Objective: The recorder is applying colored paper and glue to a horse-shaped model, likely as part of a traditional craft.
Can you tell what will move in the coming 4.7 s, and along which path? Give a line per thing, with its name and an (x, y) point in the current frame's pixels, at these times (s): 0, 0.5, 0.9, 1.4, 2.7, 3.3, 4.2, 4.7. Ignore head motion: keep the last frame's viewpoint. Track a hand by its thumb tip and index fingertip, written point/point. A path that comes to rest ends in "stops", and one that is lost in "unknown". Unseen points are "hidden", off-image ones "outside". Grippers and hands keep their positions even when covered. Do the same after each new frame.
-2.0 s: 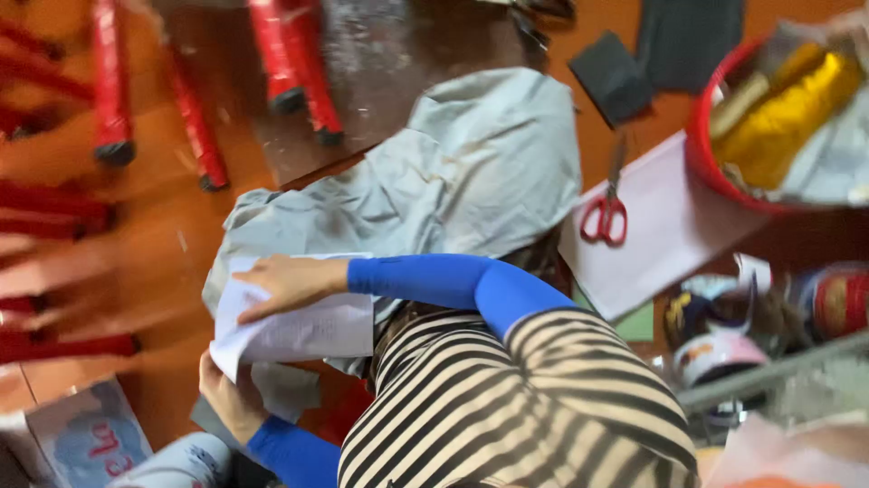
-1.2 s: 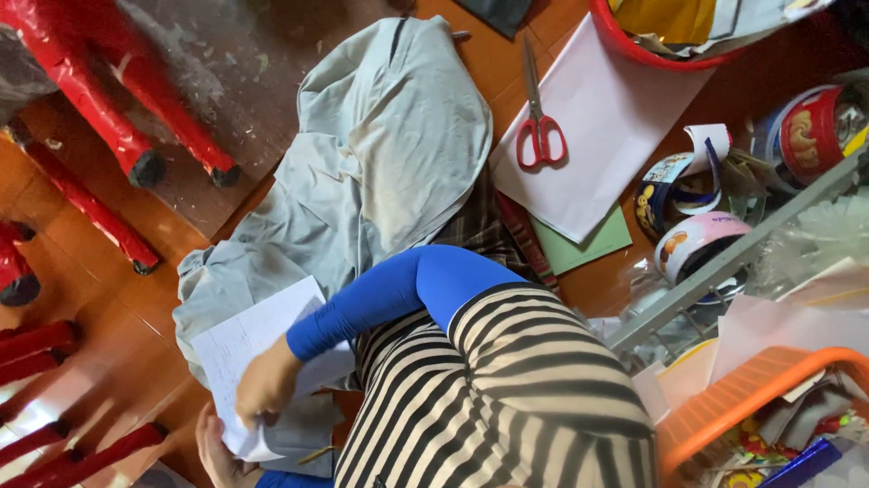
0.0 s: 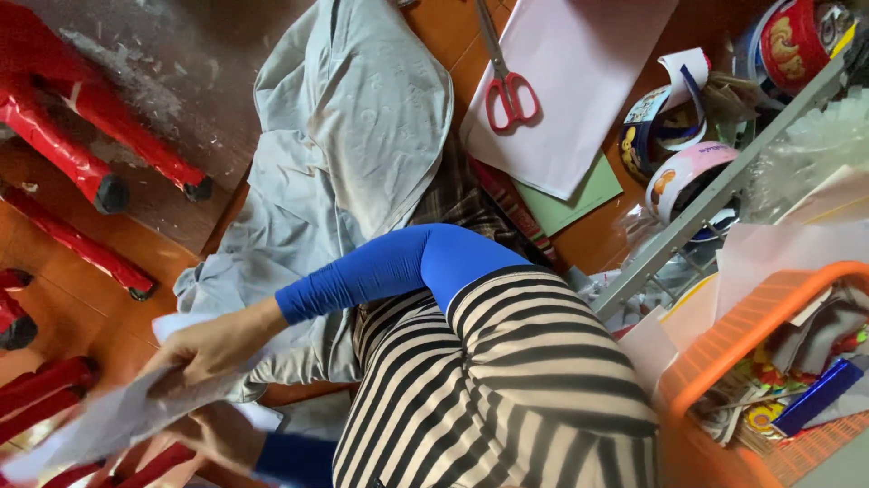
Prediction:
red paper horse model: (41, 88) (41, 88) (41, 88) (41, 88) (41, 88) (41, 88) outside (119, 208)
white paper notebook: (251, 413) (212, 431) stops
loose white paper sheet: (115, 413) (145, 318) (251, 307) (257, 325) (279, 268) (226, 363) (243, 374) (197, 369)
left hand: (148, 441)/(147, 393) (203, 384)/(208, 363) (236, 402)/(243, 392) (236, 353)/(247, 349) (209, 342)/(192, 293) (228, 345)/(223, 357) (238, 352)/(233, 356) (201, 351)/(207, 354)
right hand: (169, 400)/(134, 404) (165, 347)/(122, 346) (160, 338)/(131, 354) (191, 306)/(183, 305) (199, 324)/(163, 307) (151, 108)/(125, 91) (25, 281)/outside (213, 231)/(173, 192)

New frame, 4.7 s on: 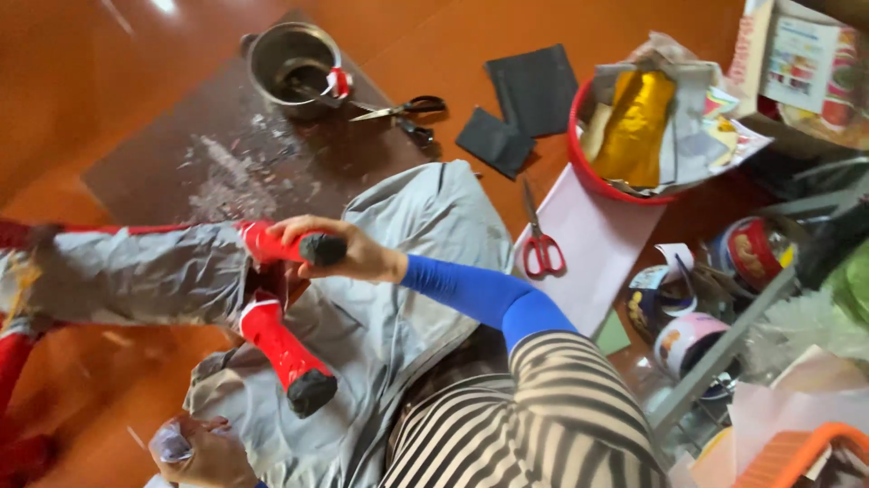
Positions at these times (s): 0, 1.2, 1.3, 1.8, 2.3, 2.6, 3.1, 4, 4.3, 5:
red paper horse model: (143, 271) (161, 280) (183, 268) (215, 259) (204, 262) (206, 263) (159, 272) (140, 312) (136, 313) (132, 306)
loose white paper sheet: (172, 441) (204, 313) (210, 307) (267, 280) hidden hidden hidden hidden hidden hidden
left hand: (186, 419)/(190, 425) (224, 315)/(191, 305) (232, 307)/(201, 297) (280, 287)/(250, 275) (291, 297)/(271, 289) (260, 283)/(254, 273) (270, 284)/(263, 279) (280, 318)/(271, 310) (276, 323)/(260, 305) (257, 305)/(231, 268)
right hand: (301, 279)/(285, 243) (326, 304)/(305, 262) (329, 301)/(309, 257) (329, 297)/(310, 251) (324, 298)/(306, 253) (322, 296)/(306, 251) (320, 298)/(308, 260) (318, 321)/(300, 278) (319, 323)/(299, 282) (318, 316)/(302, 275)

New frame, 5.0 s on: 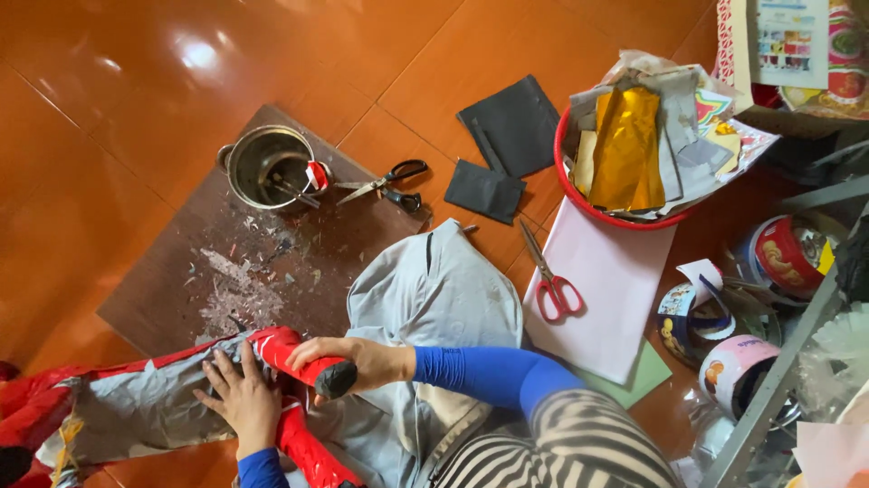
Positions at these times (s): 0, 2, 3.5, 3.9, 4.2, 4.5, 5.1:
red paper horse model: (156, 400) (157, 403) (113, 265) (90, 260) stops
left hand: (275, 370)/(244, 341) (256, 449)/(254, 452) (260, 396)/(262, 396) (260, 391)/(263, 391) (260, 394)/(262, 394) (259, 395)/(260, 395) (250, 405)/(250, 402)
right hand: (321, 405)/(299, 368) (326, 400)/(291, 363) (255, 319)/(203, 328) (331, 308)/(315, 296) (361, 326)/(355, 317) stops

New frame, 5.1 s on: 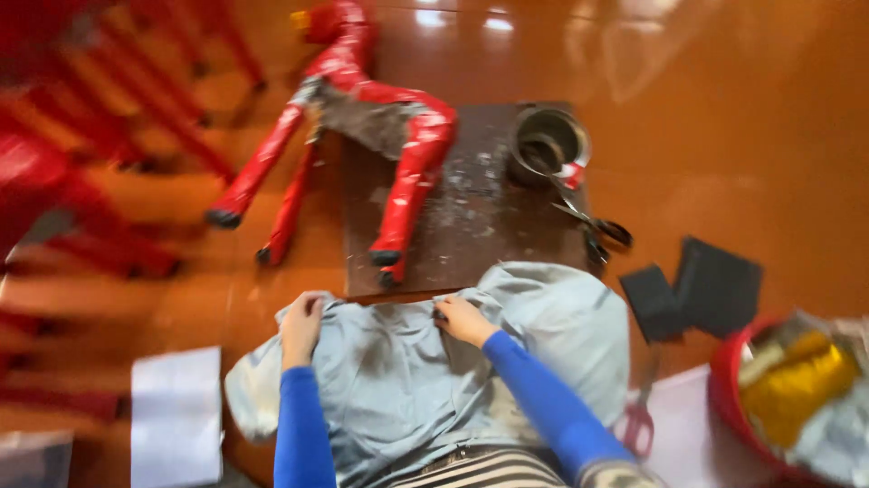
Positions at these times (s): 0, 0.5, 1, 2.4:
left hand: (320, 300)/(319, 297) (314, 301)/(315, 299) (315, 297)/(316, 295) outside
right hand: (435, 323)/(437, 312) (428, 321)/(431, 312) (430, 317)/(433, 310) (453, 281)/(447, 272)

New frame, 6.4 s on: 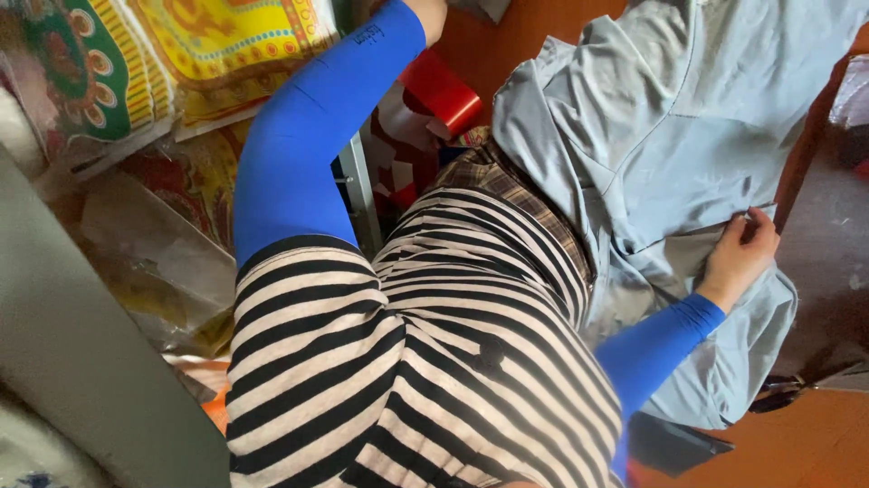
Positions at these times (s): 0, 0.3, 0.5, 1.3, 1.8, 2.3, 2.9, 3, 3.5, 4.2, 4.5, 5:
red paper strip with white back: hidden hidden hidden hidden (569, 442) (579, 439) (592, 436) outside outside outside outside outside
curled glossy red paper strip: (441, 92) hidden hidden hidden hidden hidden hidden hidden hidden outside stops
right hand: (740, 220)/(755, 208) (736, 224)/(750, 213) (737, 218)/(752, 209) (597, 188)/(602, 165) (682, 277)/(689, 252) (539, 356)/(539, 364) (573, 397)/(573, 396) (632, 405)/(643, 411) (771, 246)/(831, 248) (825, 256)/(841, 248) (822, 249)/(827, 253) (851, 278)/outside

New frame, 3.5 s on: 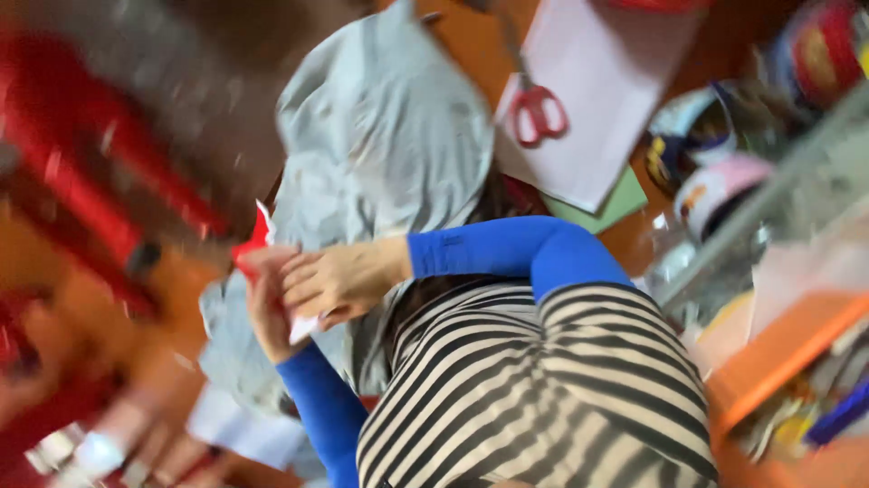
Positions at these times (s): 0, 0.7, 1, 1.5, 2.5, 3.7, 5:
red paper strip with white back: (269, 264) (240, 280) (220, 286) (221, 315) (246, 261) (212, 286) (235, 282)
left hand: (256, 273)/(257, 248) (311, 263)/(278, 235) (272, 264)/(262, 238) (260, 264)/(257, 238) (304, 279)/(295, 257) (204, 304)/(210, 298) (231, 309)/(220, 304)
right hand: (324, 330)/(297, 320) (305, 237)/(296, 231) (306, 239)/(304, 235) (295, 272)/(281, 272) (262, 164)/(261, 153) (276, 198)/(259, 179) (286, 201)/(295, 204)

